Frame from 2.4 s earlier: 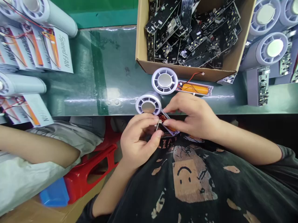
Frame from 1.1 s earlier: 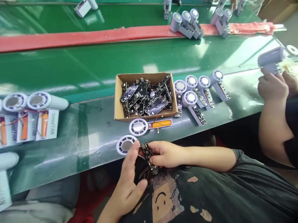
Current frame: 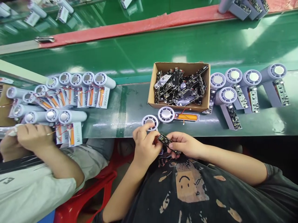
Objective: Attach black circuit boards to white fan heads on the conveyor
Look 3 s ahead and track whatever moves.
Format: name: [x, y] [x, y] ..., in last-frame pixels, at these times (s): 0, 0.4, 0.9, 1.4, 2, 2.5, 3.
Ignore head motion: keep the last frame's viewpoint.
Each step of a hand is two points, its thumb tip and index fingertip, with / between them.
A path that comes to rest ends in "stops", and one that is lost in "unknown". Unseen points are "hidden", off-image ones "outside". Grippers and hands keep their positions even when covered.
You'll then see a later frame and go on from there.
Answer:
white fan with orange battery: [153, 128] [151, 132] [152, 131] [152, 132] [153, 133] [153, 133] [153, 136]
black circuit board: [169, 144] [161, 141] [162, 135] [162, 135] [162, 135] [167, 135] [166, 136]
left hand: [156, 135]/[159, 135] [150, 141]/[154, 137] [150, 137]/[153, 135] [148, 143]/[152, 134] [149, 145]/[155, 135] [158, 137]/[151, 126] [158, 137]/[149, 129]
right hand: [166, 147]/[166, 145] [159, 143]/[163, 144] [158, 137]/[165, 139] [159, 137]/[165, 140] [160, 136]/[165, 140] [167, 136]/[163, 132] [166, 141]/[162, 133]

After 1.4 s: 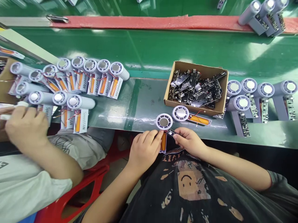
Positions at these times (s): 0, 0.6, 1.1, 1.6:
left hand: [158, 140]/[163, 131] [161, 142]/[167, 132] [169, 135]/[164, 123] [168, 135]/[161, 125]
right hand: [171, 135]/[175, 139] [172, 134]/[175, 138] [178, 135]/[174, 131] [176, 140]/[172, 131]

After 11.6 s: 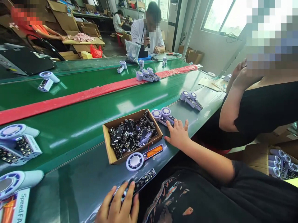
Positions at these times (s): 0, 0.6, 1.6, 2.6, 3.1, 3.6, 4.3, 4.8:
right hand: [164, 136]/[167, 121] [164, 133]/[167, 121] [165, 133]/[167, 121] [167, 126]/[175, 113] [166, 132]/[170, 120] [162, 132]/[167, 120] [166, 132]/[171, 115] [167, 122]/[173, 118]

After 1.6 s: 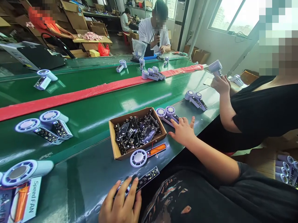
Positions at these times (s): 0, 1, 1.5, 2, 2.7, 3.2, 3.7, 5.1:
white fan with orange battery: [128, 186] [128, 188] [128, 187] [128, 187] [128, 188] [129, 188] [134, 178] [126, 187]
white fan with circuit board: [165, 116] [165, 116] [165, 116] [165, 116] [165, 116] [165, 116] [181, 101] [179, 101]
white fan with circuit board: [174, 115] [174, 115] [174, 115] [174, 115] [174, 115] [173, 113] [188, 99] [187, 102]
left hand: [135, 189]/[136, 180] [134, 190]/[137, 180] [133, 196]/[139, 183] unknown
right hand: [169, 132]/[171, 120] [171, 125]/[179, 113] [170, 131]/[174, 120] [166, 131]/[171, 119] [170, 131]/[175, 115] [171, 121]/[177, 117] [175, 109]/[179, 101] [162, 150]/[158, 150]

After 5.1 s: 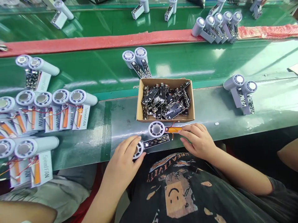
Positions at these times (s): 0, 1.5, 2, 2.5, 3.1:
white fan with orange battery: [140, 149] [132, 146] stops
black circuit board: hidden [147, 146] [146, 147] [167, 131] [164, 140]
left hand: [141, 150]/[141, 137] [146, 140]/[154, 135] [154, 148]/[152, 140] [163, 132]/[164, 130] [161, 137]/[162, 138]
right hand: [183, 137]/[179, 134] [163, 131]/[160, 131] [181, 123]/[179, 125] [173, 125]/[174, 127] [172, 141]/[168, 137]

